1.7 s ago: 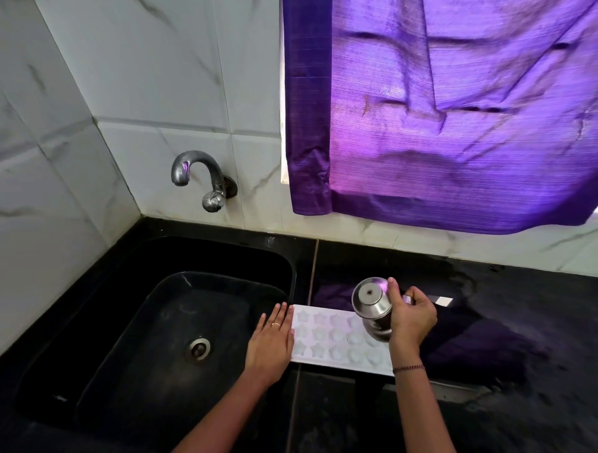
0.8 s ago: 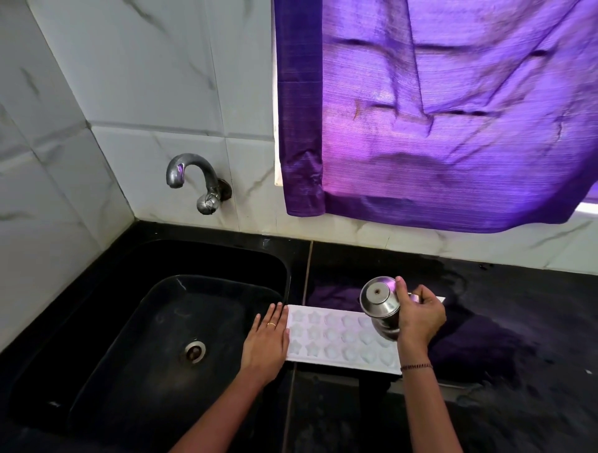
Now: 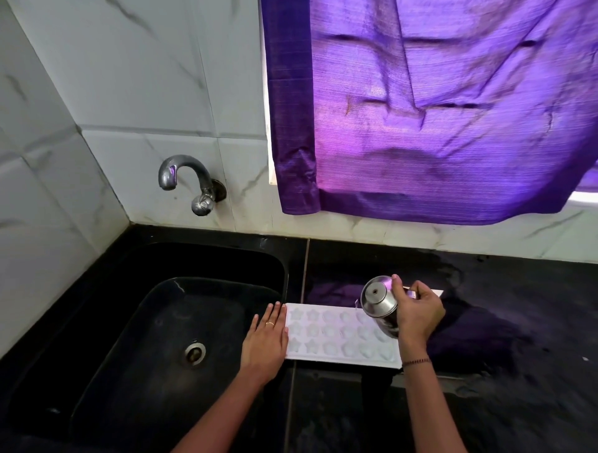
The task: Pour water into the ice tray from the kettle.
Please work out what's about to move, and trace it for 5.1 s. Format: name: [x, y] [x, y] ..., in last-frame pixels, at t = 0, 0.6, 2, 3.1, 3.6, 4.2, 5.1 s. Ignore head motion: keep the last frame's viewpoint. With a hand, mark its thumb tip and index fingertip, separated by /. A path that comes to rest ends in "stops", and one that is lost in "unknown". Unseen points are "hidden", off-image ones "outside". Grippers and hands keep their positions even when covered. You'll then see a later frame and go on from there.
small steel kettle: [382, 303] [383, 302] [396, 306] [413, 312] [413, 314] [422, 317] [417, 325]
right hand: [396, 276]/[407, 302] [399, 278]/[409, 303] [411, 280]/[416, 302] [428, 287]/[429, 306] [427, 291]/[430, 312] [436, 295]/[449, 321] [425, 300]/[438, 325]

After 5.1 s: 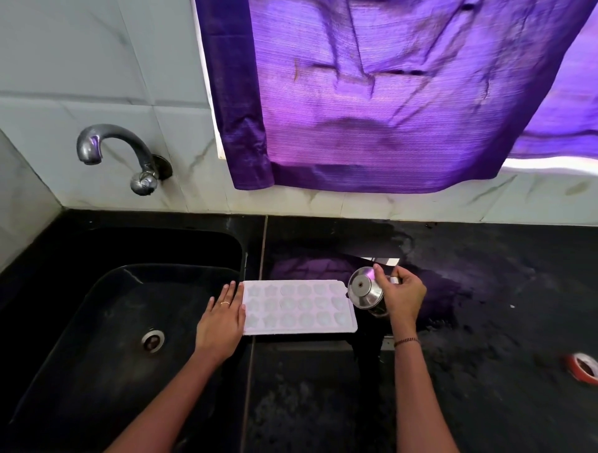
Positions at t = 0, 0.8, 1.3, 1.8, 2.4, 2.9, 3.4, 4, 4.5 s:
small steel kettle: [369, 290] [364, 284] [353, 285] [351, 286] [354, 283] [344, 283] [334, 284] stops
right hand: [376, 266]/[388, 288] [374, 260]/[385, 282] [360, 260]/[370, 280] [358, 262]/[371, 284] [362, 258]/[375, 281] [353, 257]/[372, 278] [340, 258]/[363, 279] stops

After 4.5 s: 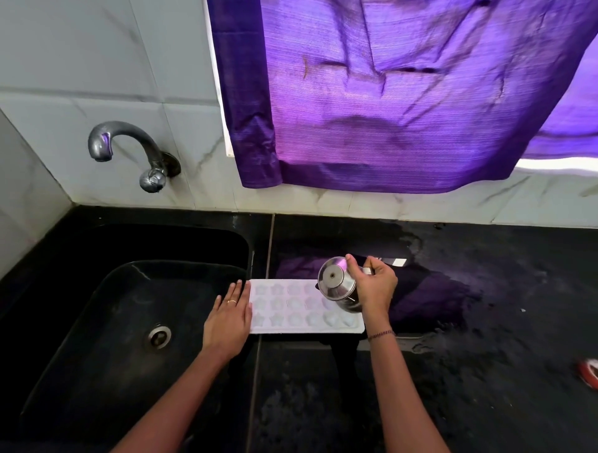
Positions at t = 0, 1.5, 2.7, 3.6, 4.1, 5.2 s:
small steel kettle: [338, 282] [323, 280] [303, 281] [288, 276] [282, 274] [282, 294]
right hand: [348, 255]/[368, 278] [332, 255]/[352, 278] [309, 256]/[325, 279] [294, 249]/[311, 272] [284, 248]/[301, 268] [287, 266]/[310, 287]

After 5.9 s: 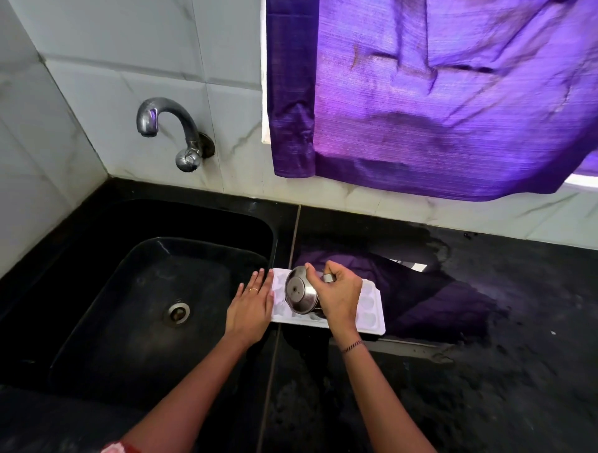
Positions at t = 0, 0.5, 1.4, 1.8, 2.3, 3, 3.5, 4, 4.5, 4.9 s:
small steel kettle: [305, 290] [319, 290] [325, 296] [325, 296] [338, 292] [347, 297] [346, 298] [360, 298] [362, 302] [364, 301]
right hand: [307, 264]/[326, 286] [329, 261]/[348, 284] [329, 270]/[350, 292] [327, 270]/[348, 293] [349, 265]/[369, 290] [351, 274]/[371, 297] [350, 273]/[369, 297] [372, 271]/[395, 299] [369, 278]/[387, 306] [371, 279]/[389, 305]

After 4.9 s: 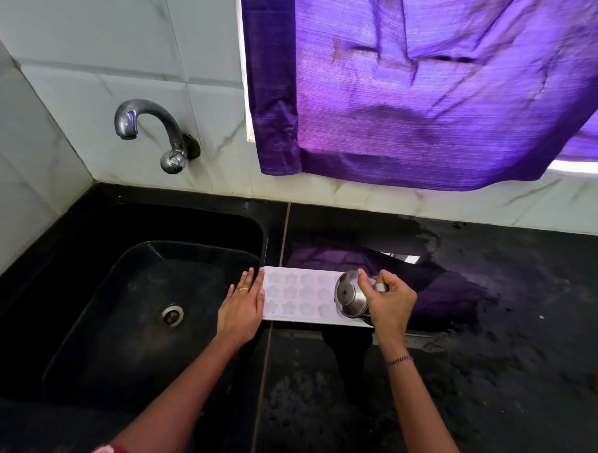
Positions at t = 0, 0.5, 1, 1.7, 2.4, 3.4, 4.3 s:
small steel kettle: [353, 295] [365, 293] [380, 295] [376, 295] [394, 299] [394, 299] [319, 260]
left hand: [260, 288]/[258, 266] [259, 289]/[258, 266] [260, 289]/[258, 266] [259, 288]/[258, 266] [260, 289]/[259, 266] [262, 287]/[258, 265] [300, 236]/[312, 244]
right hand: [359, 272]/[377, 297] [378, 267]/[396, 294] [387, 272]/[407, 299] [379, 273]/[400, 297] [402, 276]/[424, 303] [403, 276]/[427, 304] [339, 239]/[345, 257]

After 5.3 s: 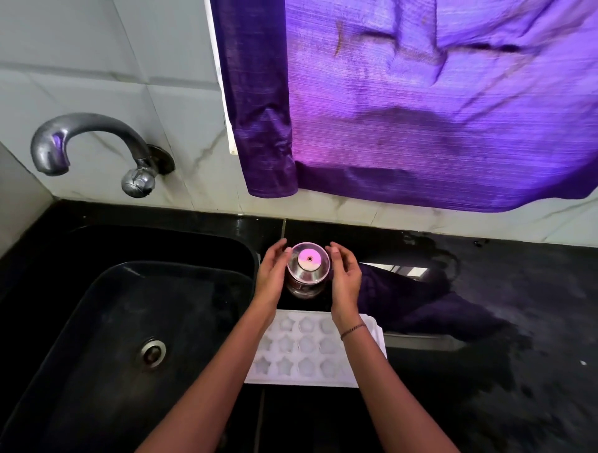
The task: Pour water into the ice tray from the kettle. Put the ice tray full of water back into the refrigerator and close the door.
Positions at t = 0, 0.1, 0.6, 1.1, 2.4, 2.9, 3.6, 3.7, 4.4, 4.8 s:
white plastic ice tray: [312, 347] [312, 347] [312, 347] [315, 348] outside outside hidden hidden hidden hidden
left hand: [290, 250]/[288, 240] [276, 251]/[270, 236] [250, 322]/[239, 302] [248, 331]/[246, 311] outside unknown
right hand: [331, 250]/[330, 245] [347, 253]/[344, 248] [383, 331]/[383, 319] [376, 346]/[379, 330] outside outside unknown

